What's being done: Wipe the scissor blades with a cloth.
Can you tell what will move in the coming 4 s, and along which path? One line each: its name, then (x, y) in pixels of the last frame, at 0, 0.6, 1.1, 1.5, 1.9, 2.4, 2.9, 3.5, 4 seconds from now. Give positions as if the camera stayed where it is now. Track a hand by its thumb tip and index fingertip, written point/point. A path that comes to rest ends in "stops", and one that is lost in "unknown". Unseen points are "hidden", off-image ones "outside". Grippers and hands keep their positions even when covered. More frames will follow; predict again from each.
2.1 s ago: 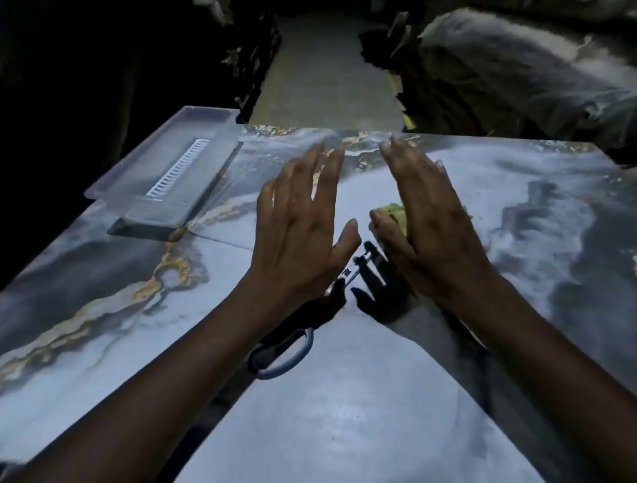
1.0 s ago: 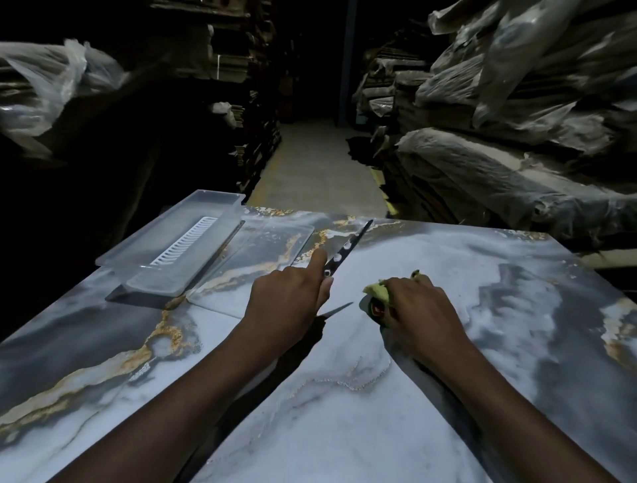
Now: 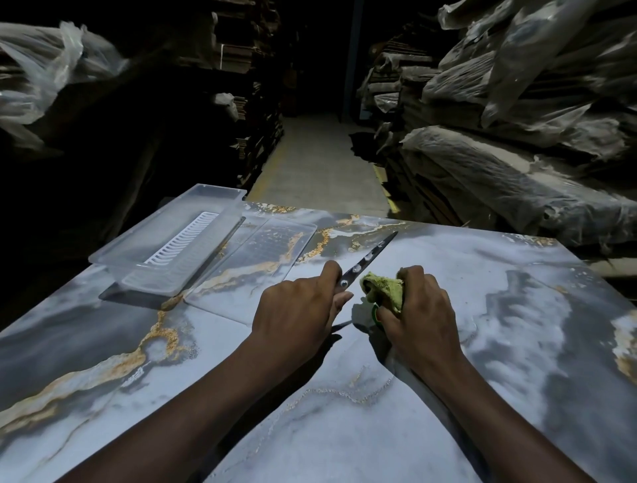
blue-handled scissors: (342, 284) (338, 293) (348, 295) (358, 302) (356, 292) (358, 282) (361, 287) stops
green cloth: (386, 292) (406, 281) (394, 322) (399, 322) (398, 318) (388, 301) (382, 299) (391, 294) (405, 283)
left hand: (353, 288)/(335, 274) (348, 288)/(330, 297) (354, 306)/(347, 292) (362, 322)/(349, 314) (359, 306)/(347, 298) (353, 307)/(336, 297) (367, 300)/(343, 294) (374, 296)/(345, 287) (368, 294)/(349, 286)
right hand: (383, 311)/(400, 285) (404, 290)/(416, 286) (384, 297)/(381, 291) (394, 295)/(401, 297) (398, 285)/(404, 278) (383, 270)/(400, 273) (391, 273)/(405, 277) (411, 280)/(415, 274) (427, 267)/(431, 267)

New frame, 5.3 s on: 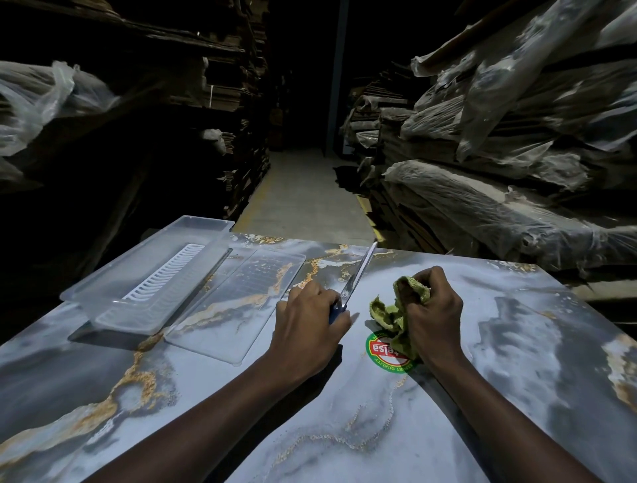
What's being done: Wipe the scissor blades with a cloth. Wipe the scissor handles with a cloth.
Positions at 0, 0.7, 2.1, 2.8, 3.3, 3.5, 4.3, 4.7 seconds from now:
blue-handled scissors: (342, 301) (339, 300) (347, 304) (349, 306) (353, 311) (351, 309) (342, 306) (328, 291)
green cloth: (400, 315) (394, 313) (373, 320) (374, 310) (387, 304) (400, 292) (402, 290) (378, 323)
left hand: (349, 305)/(340, 307) (337, 294)/(326, 311) (350, 311)/(335, 305) (339, 339)/(330, 328) (349, 313)/(334, 311) (350, 311)/(333, 312) (341, 304)/(329, 313) (325, 289)/(331, 303)
right hand: (405, 289)/(418, 291) (400, 284)/(406, 285) (369, 295)/(377, 301) (364, 298)/(369, 298) (385, 290)/(393, 298) (404, 284)/(412, 290) (404, 284)/(414, 291) (344, 327)/(367, 324)

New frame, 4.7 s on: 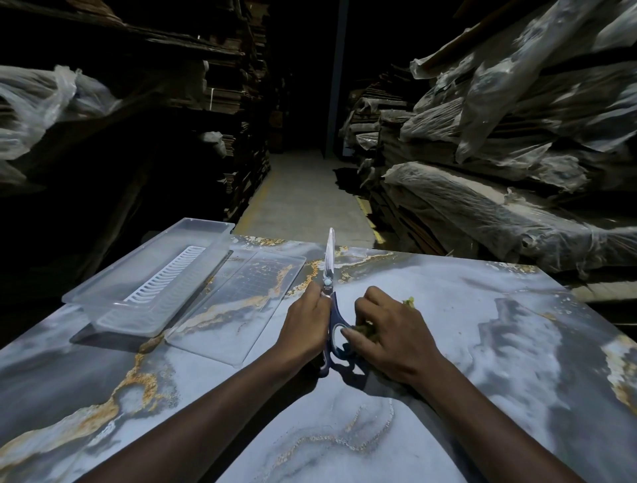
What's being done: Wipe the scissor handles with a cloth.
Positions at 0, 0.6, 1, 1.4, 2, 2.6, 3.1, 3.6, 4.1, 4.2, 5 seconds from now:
blue-handled scissors: (328, 293) (323, 294) (326, 289) (315, 279) (300, 280) (320, 294) (328, 299) (338, 306) (350, 302) (351, 300) (342, 297)
green cloth: (378, 325) (385, 320) (386, 308) (381, 311) (387, 313) (374, 311) (368, 328) (378, 328) (375, 321) (375, 320) (369, 320)
left hand: (325, 291)/(331, 305) (311, 293)/(313, 292) (327, 291)/(315, 278) (323, 275)/(326, 283) (298, 271)/(313, 300) (328, 303)/(326, 305) (349, 301)/(336, 304) (352, 312)/(345, 295) (357, 306)/(353, 289) (356, 305)/(351, 289) (352, 301)/(343, 288)
right hand: (344, 329)/(367, 326) (368, 313)/(386, 318) (383, 309)/(392, 300) (371, 304)/(381, 304) (377, 326)/(382, 309) (378, 308)/(368, 304) (370, 316)/(373, 324) (381, 312)/(385, 303) (386, 296)/(394, 295) (387, 293)/(394, 292) (378, 281)/(372, 295)

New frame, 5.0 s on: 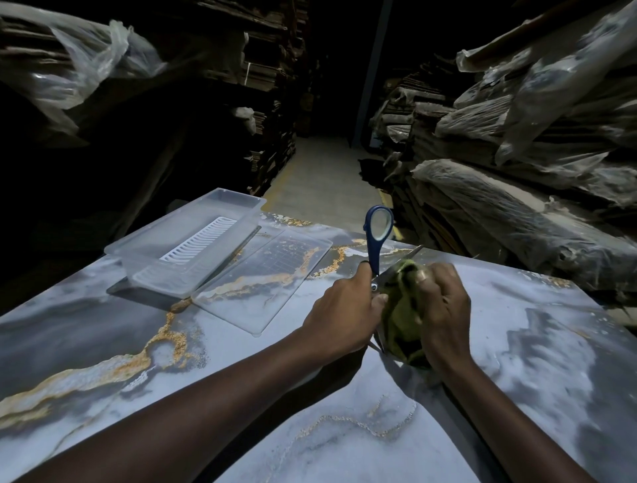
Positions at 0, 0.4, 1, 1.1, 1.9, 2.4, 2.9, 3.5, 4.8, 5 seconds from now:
blue-handled scissors: (374, 285) (378, 287) (371, 291) (370, 292) (383, 291) (388, 292) (389, 292) (388, 291) (380, 290) (379, 289)
green cloth: (402, 311) (401, 310) (418, 304) (415, 314) (455, 326) (465, 323) (472, 324) (474, 329) (496, 337) (489, 342)
left hand: (384, 290)/(376, 276) (385, 291)/(379, 276) (386, 295)/(376, 282) (385, 296)/(377, 283) (394, 306)/(388, 279) (399, 310)/(397, 280) (393, 308)/(392, 292) (393, 310)/(387, 294) stops
right hand: (418, 273)/(407, 286) (389, 280)/(401, 282) (421, 274)/(429, 265) (420, 273)/(421, 273) (419, 270)/(425, 284) (419, 275)/(424, 289) (402, 288)/(407, 298) (403, 285)/(409, 294) (435, 277)/(430, 273) (408, 289)/(398, 280)

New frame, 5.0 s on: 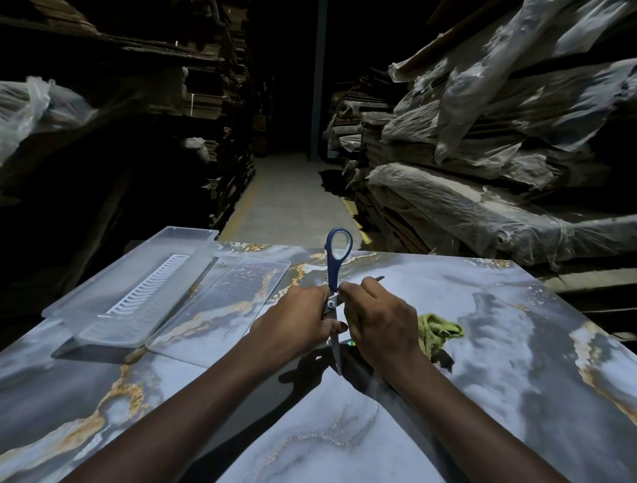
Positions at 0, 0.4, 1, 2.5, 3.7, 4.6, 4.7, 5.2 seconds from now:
green cloth: (431, 334) (453, 338) (439, 336) (440, 341) (427, 344) (440, 343) (441, 344) (435, 345)
left hand: (348, 320)/(337, 303) (349, 322)/(334, 307) (350, 321)/(337, 304) (348, 323)/(333, 304) (342, 312)/(340, 295) (344, 322)/(328, 312) (342, 322)/(326, 316) (347, 329)/(333, 325)
right hand: (355, 298)/(346, 290) (398, 274)/(392, 272) (371, 289)/(372, 297) (387, 278)/(392, 287) (343, 296)/(352, 303) (390, 276)/(396, 286) (392, 277)/(398, 286) (351, 293)/(360, 300)

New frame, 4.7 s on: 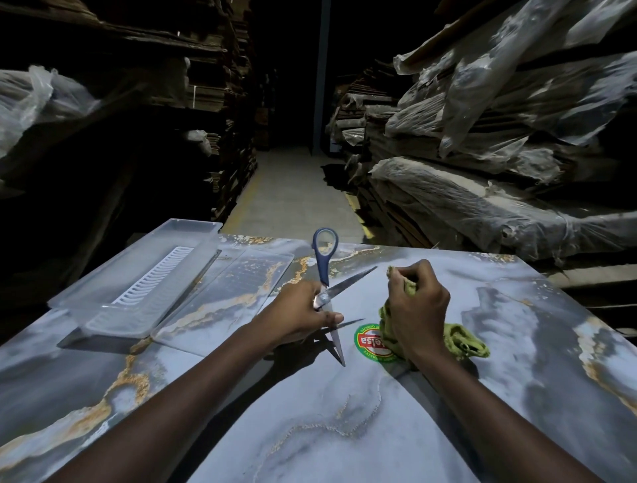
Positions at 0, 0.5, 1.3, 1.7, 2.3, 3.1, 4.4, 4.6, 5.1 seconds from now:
green cloth: (445, 337) (439, 338) (437, 339) (441, 342) (451, 344) (449, 343) (440, 350) stops
left hand: (345, 315)/(330, 308) (351, 321)/(336, 317) (352, 319)/(336, 318) (354, 319)/(334, 317) (357, 319)/(337, 316) (354, 318)/(335, 313) (331, 309)/(327, 308) (330, 309)/(328, 304) (336, 313)/(328, 305)
right hand: (397, 270)/(403, 279) (355, 286)/(364, 293) (354, 285)/(367, 294) (357, 283)/(368, 293) (367, 278)/(379, 288) (360, 284)/(370, 291) (335, 300)/(346, 300) stops

